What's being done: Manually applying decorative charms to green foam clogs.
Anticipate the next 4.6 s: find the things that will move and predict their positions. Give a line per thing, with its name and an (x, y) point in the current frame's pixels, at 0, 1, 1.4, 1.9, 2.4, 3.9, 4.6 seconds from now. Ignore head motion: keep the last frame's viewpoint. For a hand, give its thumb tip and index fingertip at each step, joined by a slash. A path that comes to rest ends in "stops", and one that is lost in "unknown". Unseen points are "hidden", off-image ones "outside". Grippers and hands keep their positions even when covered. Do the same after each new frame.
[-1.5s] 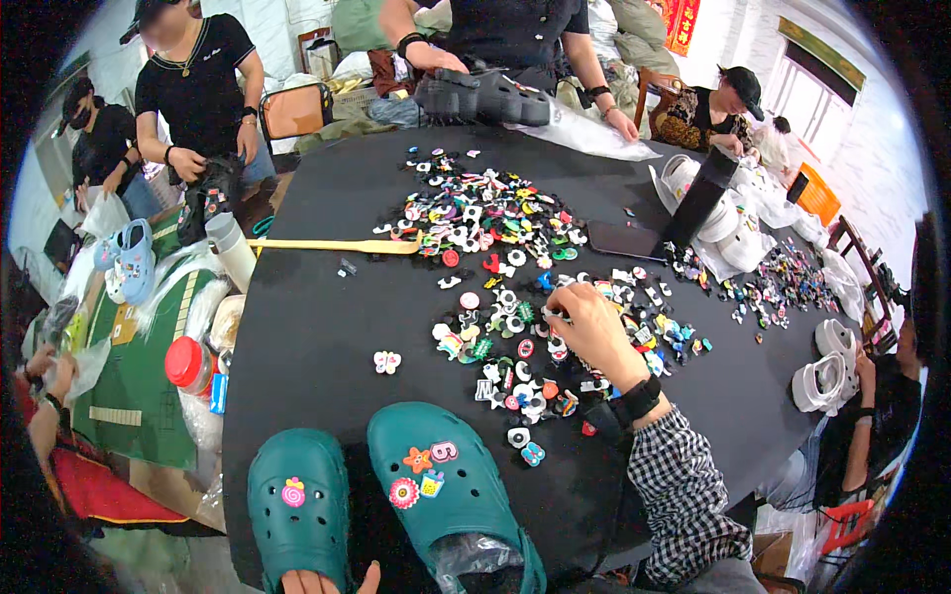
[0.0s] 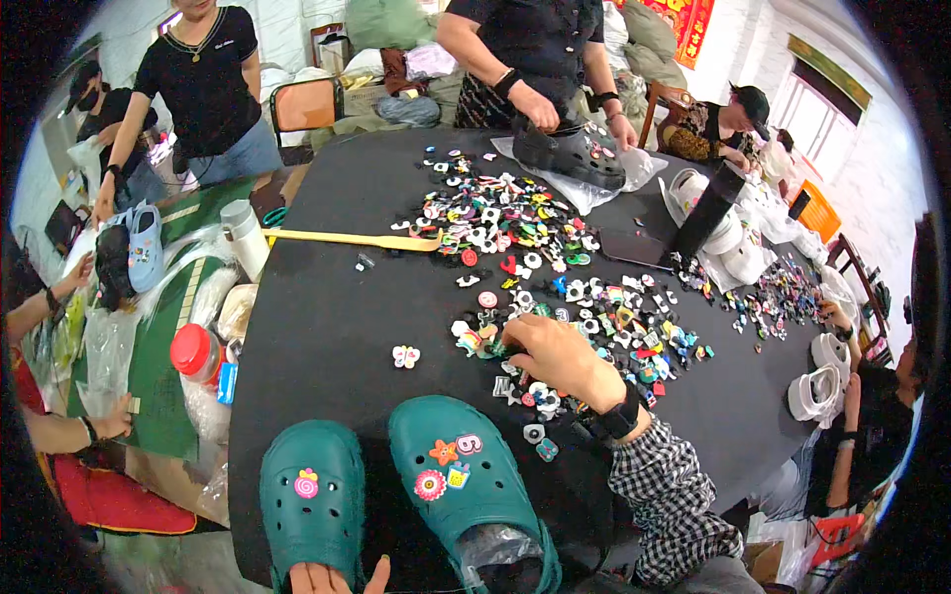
green foam clog with pink lollipop charm: (314, 508) (320, 514) (319, 526) (314, 535) (319, 519) (309, 498) (325, 491)
left hand: outside/(311, 588) outside/(318, 574) outside/(344, 582) outside/(341, 589) outside/(319, 548) outside/(319, 560) (273, 577)/(257, 515)
right hand: (514, 356)/(512, 341) (536, 334)/(524, 334) (536, 341)/(529, 334) (526, 337)/(517, 332) (462, 439)/(402, 434) (415, 426)/(350, 433) (554, 303)/(534, 287)

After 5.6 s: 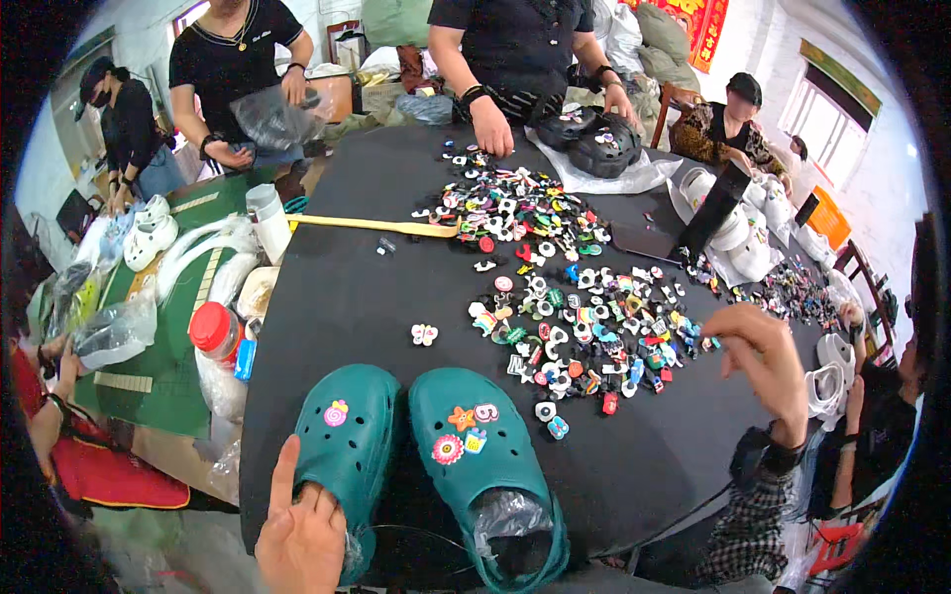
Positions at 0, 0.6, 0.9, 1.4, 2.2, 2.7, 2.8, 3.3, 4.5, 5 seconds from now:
yellow and black charm: hidden hidden hidden hidden hidden hidden hidden hidden (561, 307) (477, 420)
green and white charm: (710, 343) (571, 355) (475, 357) (497, 347) hidden hidden hidden hidden hidden hidden
left hand: (284, 521)/(296, 445) (336, 560)/(342, 464) (357, 560)/(345, 466) (354, 557)/(346, 463) (348, 568)/(336, 473) stops
right hand: (734, 344)/(712, 332) (668, 297)/(626, 255) (503, 375)/(447, 345) (513, 365)/(471, 346) (587, 304)/(573, 299) (576, 304)/(567, 294) (582, 297)/(576, 289) (568, 294)/(575, 287) (571, 303)/(558, 299) (487, 422)/(466, 414)

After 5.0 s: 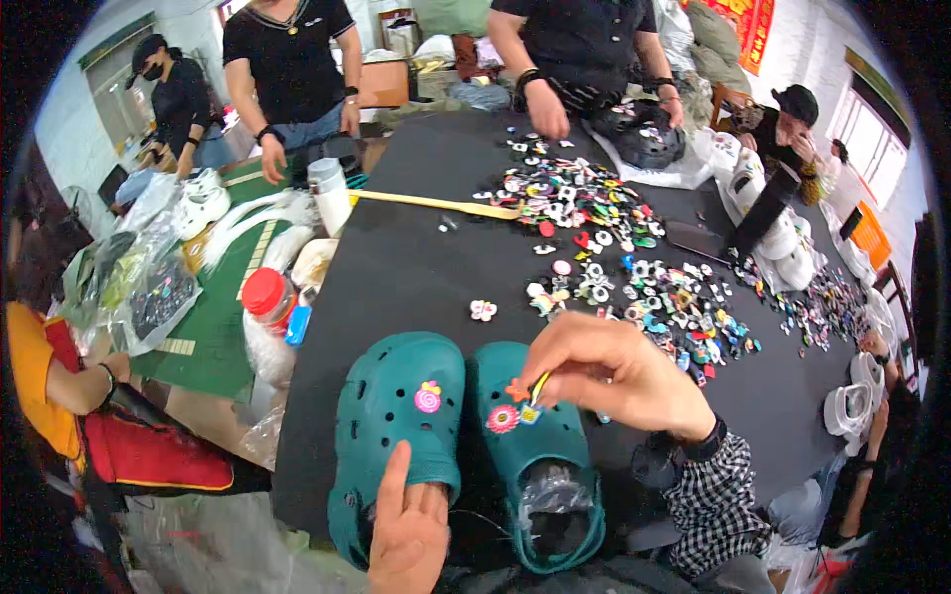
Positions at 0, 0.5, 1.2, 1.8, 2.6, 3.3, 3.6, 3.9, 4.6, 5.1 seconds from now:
green foam clog with pink lollipop charm: (398, 434) (390, 453) (375, 460) (387, 459) (413, 457) (410, 453) (408, 449) (404, 455) (417, 460) (428, 459)
yellow and black charm: (538, 389) (419, 443) (414, 434) (428, 440) (443, 445) (444, 446) (444, 447) (439, 448) (452, 444) (450, 455)
left hand: (412, 532)/(397, 446) (461, 564)/(446, 507) (482, 524)/(453, 450) (495, 526)/(476, 456) (532, 523)/(538, 491) (538, 531)/(549, 514) (542, 537)/(553, 519) (534, 533)/(541, 504) (542, 535)/(552, 493) (549, 539)/(559, 493)
right hand: (547, 392)/(528, 382) (432, 451)/(413, 435) (414, 432)/(407, 418) (435, 439)/(431, 430) (450, 449)/(444, 432) (456, 444)/(379, 348) (453, 443)/(381, 351) (451, 444)/(370, 368) (466, 445)/(451, 427) (463, 455)/(455, 442)

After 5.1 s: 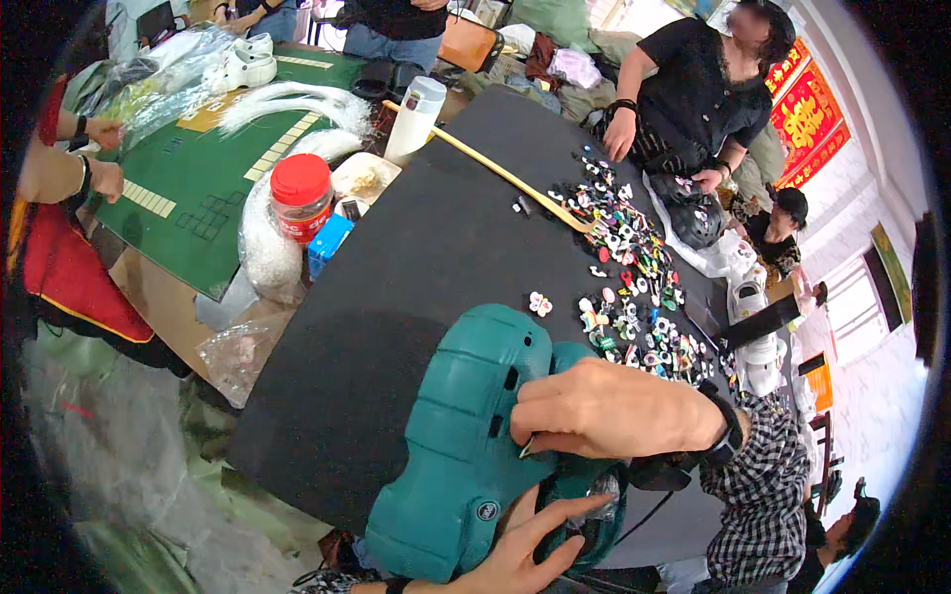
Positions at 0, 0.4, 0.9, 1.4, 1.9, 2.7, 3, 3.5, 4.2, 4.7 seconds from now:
green foam clog with pink lollipop charm: (464, 441) (460, 447) (459, 443) (442, 396) (443, 395) (449, 399) (414, 401) (419, 396) (424, 372) (417, 369)
yellow and black charm: (528, 445) (526, 439) (519, 437) (403, 369) (393, 372) hidden hidden hidden hidden hidden
left hand: (582, 542)/(604, 499) (585, 543)/(603, 503) (584, 544)/(603, 503) (392, 489)/(390, 418) (431, 487)/(437, 421) (385, 490)/(398, 414) (357, 463)/(358, 387) (366, 444)/(365, 379) (347, 555)/(344, 426) (340, 556)/(335, 438)
right hand: (542, 448)/(541, 432) (536, 429)/(483, 365) (522, 430)/(446, 326) (581, 365)/(567, 313) (669, 325)/(663, 313) (704, 425)/(701, 404) (749, 505)/(749, 489) unknown

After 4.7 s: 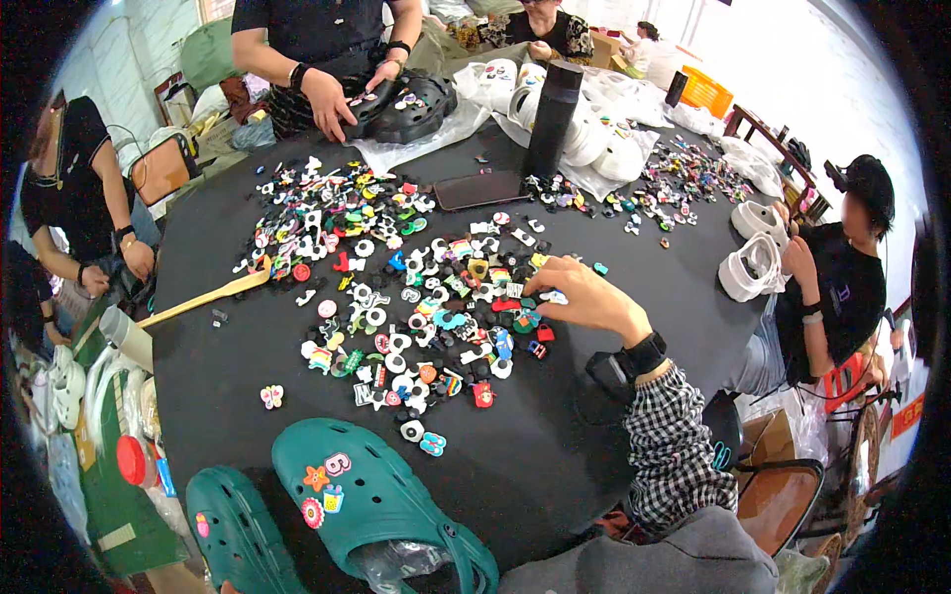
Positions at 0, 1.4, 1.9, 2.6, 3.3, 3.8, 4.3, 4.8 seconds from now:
green foam clog with pink lollipop charm: (238, 536) (237, 537) (238, 540) (245, 548) (245, 546) (246, 546) (245, 553) (236, 559)
round orange charm: hidden hidden hidden hidden (434, 370) (434, 370) (403, 407) (356, 463)
left hand: outside outside outside outside/(242, 592) outside/(242, 592) outside/(247, 593) outside/(250, 592) outside/(251, 571)
right hand: (540, 308)/(534, 290) (522, 301)/(509, 292) (501, 299)/(494, 291) (467, 339)/(453, 327) (461, 324)/(453, 317) (450, 352)/(445, 344) (448, 382)/(440, 365) (364, 466)/(344, 458)

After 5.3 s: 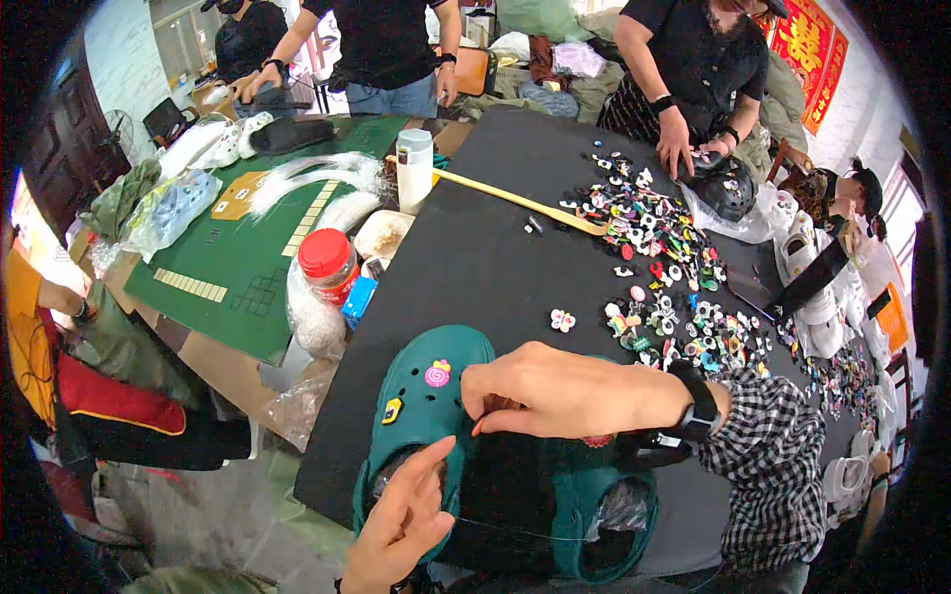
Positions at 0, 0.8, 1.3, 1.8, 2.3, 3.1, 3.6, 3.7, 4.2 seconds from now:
green foam clog with pink lollipop charm: (422, 423) (441, 435) (444, 441) (427, 456) (426, 461) (462, 440) (429, 394) (436, 396) (431, 406)
yellow and black charm: (392, 411) (387, 436) (381, 422) (356, 418) (353, 421) (428, 433) (391, 377) stops
round orange charm: (477, 428) (472, 453) (449, 431) (417, 429) (412, 432) (506, 441) (464, 382) (472, 386) (470, 388)
left hand: (455, 518)/(444, 445) (354, 583)/(399, 465) (381, 513)/(402, 432) (388, 524)/(379, 431) (409, 539)/(377, 453) (522, 544)/(522, 492) (489, 480)/(481, 429) (495, 495)/(489, 441) (595, 540)/(618, 497)
right hand: (485, 431)/(492, 413) (481, 461)/(486, 442) (445, 431)/(459, 412) (416, 437)/(390, 387) (414, 439)/(400, 394) (618, 412)/(591, 368) (605, 438)/(598, 421) (584, 443)/(580, 425) (567, 451)/(593, 435)

